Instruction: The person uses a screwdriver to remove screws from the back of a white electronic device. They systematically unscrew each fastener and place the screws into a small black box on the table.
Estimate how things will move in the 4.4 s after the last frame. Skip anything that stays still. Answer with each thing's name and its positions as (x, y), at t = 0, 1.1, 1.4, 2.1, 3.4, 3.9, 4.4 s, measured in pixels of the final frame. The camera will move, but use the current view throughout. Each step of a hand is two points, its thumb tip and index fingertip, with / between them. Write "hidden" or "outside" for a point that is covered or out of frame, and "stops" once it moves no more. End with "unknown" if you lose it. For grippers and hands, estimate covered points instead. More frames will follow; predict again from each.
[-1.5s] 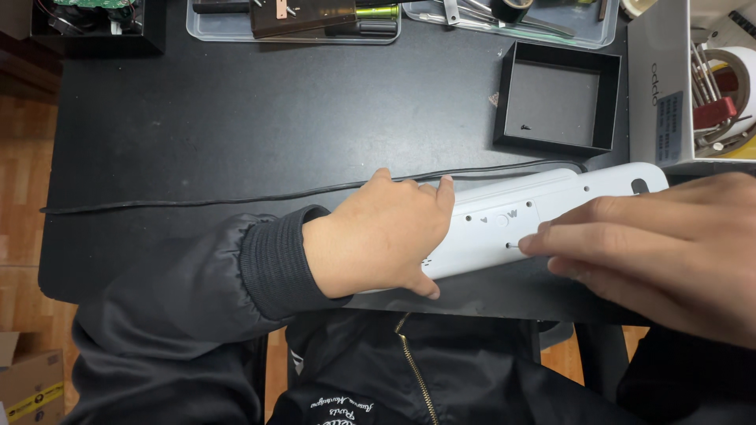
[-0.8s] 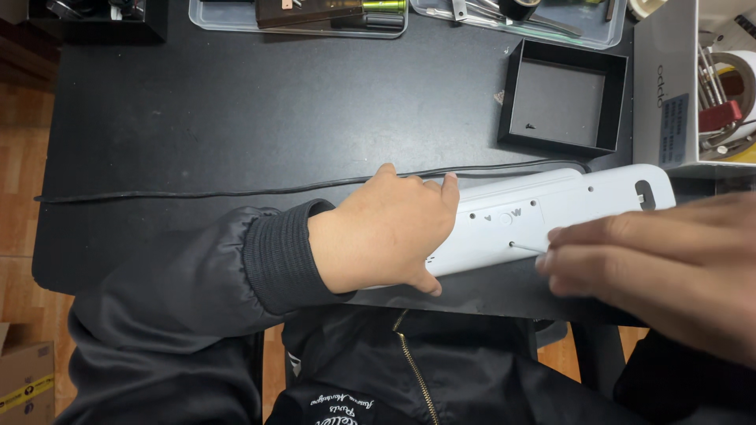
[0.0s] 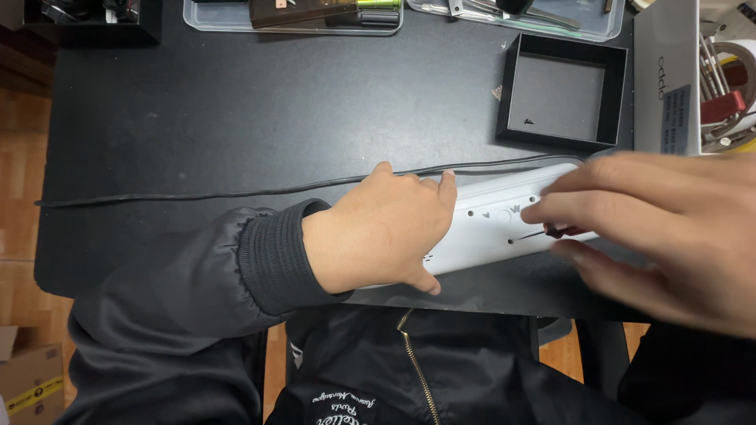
white electronic device with black cord: (499, 224) (501, 226) (502, 226) (504, 222) (471, 211) (449, 201) (395, 201)
red-handled screwdriver: (562, 230) (576, 220) (589, 244) hidden hidden hidden hidden
small black screw: (528, 120) (528, 120) (528, 120) (528, 120) hidden (581, 182) (534, 195)
left hand: (436, 295)/(449, 170) (436, 295)/(450, 172) (437, 295)/(450, 172) (439, 292)/(451, 171) (393, 271)/(418, 158) (433, 248)/(467, 164) (364, 217)/(410, 174)
right hand: (561, 240)/(531, 213) (582, 197)/(566, 198) (578, 261)/(582, 228) (666, 54)/(600, 56) (587, 120)/(577, 116) (604, 176)/(585, 182) (556, 198)/(549, 206)

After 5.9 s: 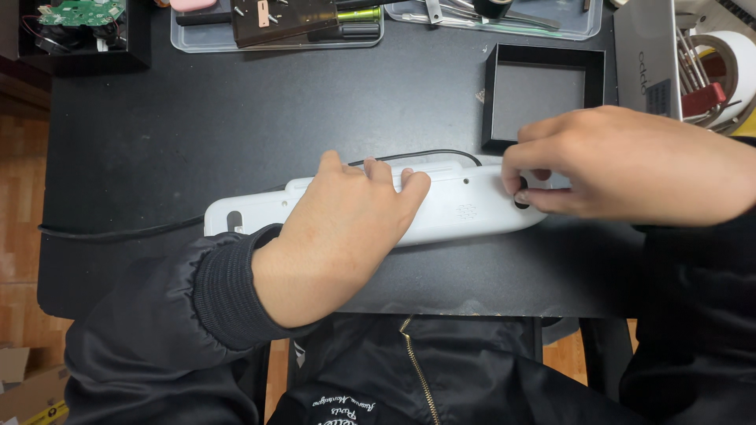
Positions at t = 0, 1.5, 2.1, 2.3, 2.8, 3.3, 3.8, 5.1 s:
left hand: (362, 217)/(398, 181) (357, 215)/(396, 185) (348, 223)/(398, 183) (349, 225)/(398, 184) (354, 224)/(397, 182) (352, 222)/(398, 182) (351, 218)/(398, 182) (346, 226)/(398, 183)
right hand: (529, 202)/(525, 203) (583, 161)/(581, 156) (608, 140)/(602, 155) (604, 143)/(593, 157) (603, 144)/(596, 157) (609, 143)/(599, 150) (597, 141)/(595, 155) (578, 136)/(538, 143)

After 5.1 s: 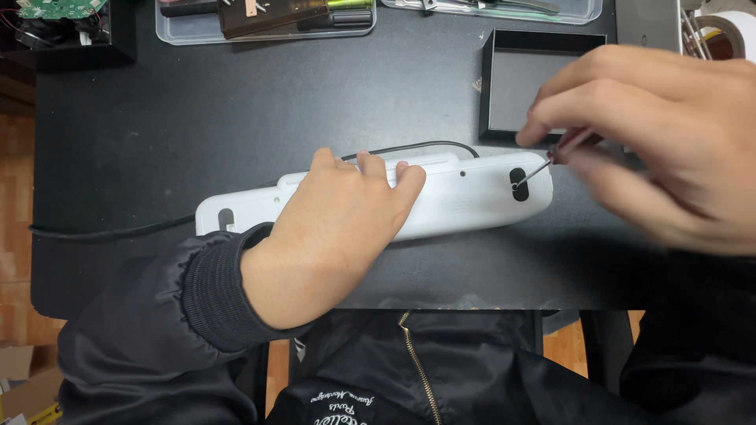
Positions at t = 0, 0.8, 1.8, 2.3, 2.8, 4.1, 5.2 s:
red-handled screwdriver: (567, 146) hidden hidden hidden (566, 181) (570, 170) (556, 182)
right hand: (573, 129)/(531, 136) (565, 186)/(523, 171) (554, 187)/(528, 167) (557, 213)/(527, 180) (553, 197)/(531, 176) (555, 179)/(526, 141) (607, 217)/(543, 203)

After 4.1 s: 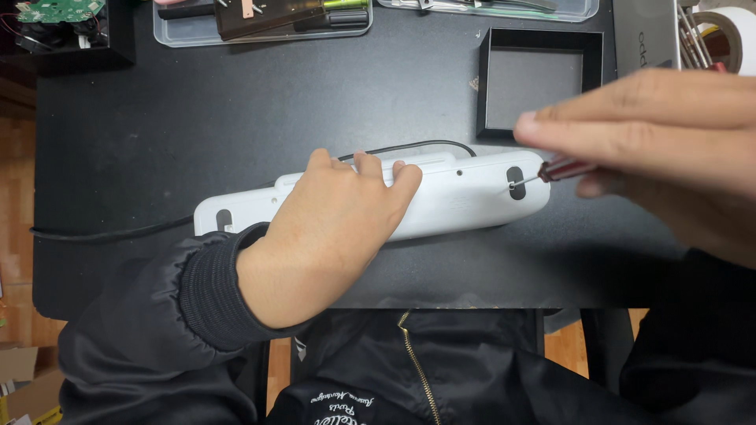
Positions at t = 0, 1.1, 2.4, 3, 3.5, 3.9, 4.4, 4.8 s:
red-handled screwdriver: (562, 169) (548, 181) (571, 170) (581, 171) (571, 174) (574, 173) (579, 189) (577, 179)
left hand: (339, 224)/(388, 176) (336, 223)/(389, 175) (355, 232)/(385, 181) (350, 224)/(384, 185) (350, 225)/(384, 185) (350, 226)/(385, 180) (354, 224)/(390, 178) (353, 232)/(383, 189)
right hand: (548, 178)/(518, 140) (600, 215)/(536, 201) (565, 195)/(552, 170) (587, 202)/(560, 169) (567, 201)/(563, 187) (563, 180)/(554, 160) (574, 198)/(545, 177) (567, 197)/(567, 182)

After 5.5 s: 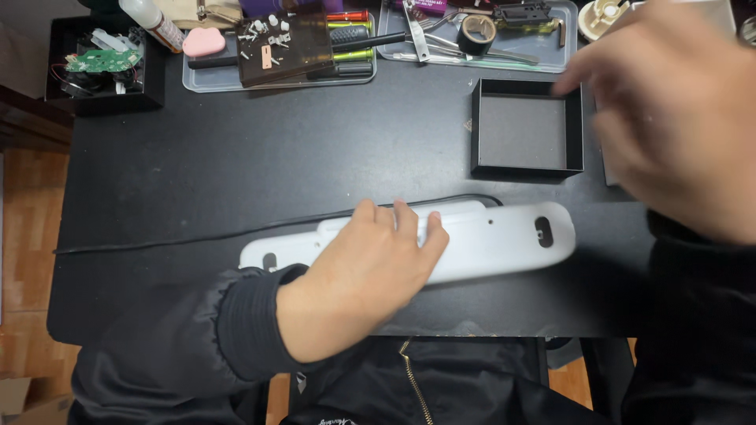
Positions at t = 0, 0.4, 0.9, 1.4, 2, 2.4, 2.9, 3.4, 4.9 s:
white electronic device with black cord: (411, 247) (427, 261) (429, 266) (429, 263) (451, 260) (452, 261) (453, 259) (452, 256) (460, 254)
left hand: (403, 252)/(433, 217) (412, 307)/(455, 230) (351, 318)/(387, 205) (331, 321)/(343, 215) (356, 314)/(351, 237) (352, 299)/(343, 241) (357, 294)/(340, 241) (359, 291)/(338, 241) (387, 306)/(349, 261)
right hand: (626, 90)/(565, 81) (486, 165)/(489, 142) (475, 156)/(480, 150) (486, 149)/(486, 148) (494, 152)/(492, 152) (493, 156)/(496, 156) (496, 151)/(497, 155) (500, 148)/(500, 142) (396, 265)/(376, 259)

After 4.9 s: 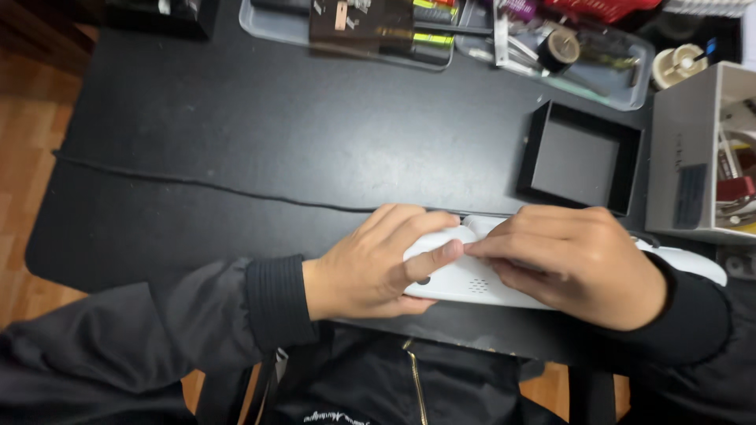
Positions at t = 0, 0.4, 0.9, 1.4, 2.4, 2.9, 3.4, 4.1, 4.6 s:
white electronic device with black cord: (555, 266) (556, 263) (568, 264) (572, 262) stops
red-handled screwdriver: hidden hidden hidden (590, 292) (573, 282) (573, 282) (550, 288) (583, 242) (562, 312)
left hand: (438, 301)/(458, 249) (446, 300)/(458, 232) (448, 297)/(464, 231) (451, 289)/(469, 227) (453, 293)/(474, 231) stops
right hand: (486, 262)/(470, 252) (492, 260)/(476, 252) (591, 250)/(531, 240) (590, 333)/(616, 310) (617, 308)/(574, 266) (608, 312)/(582, 274) (584, 346)/(548, 320) (612, 233)/(615, 246) (570, 344)/(550, 332)

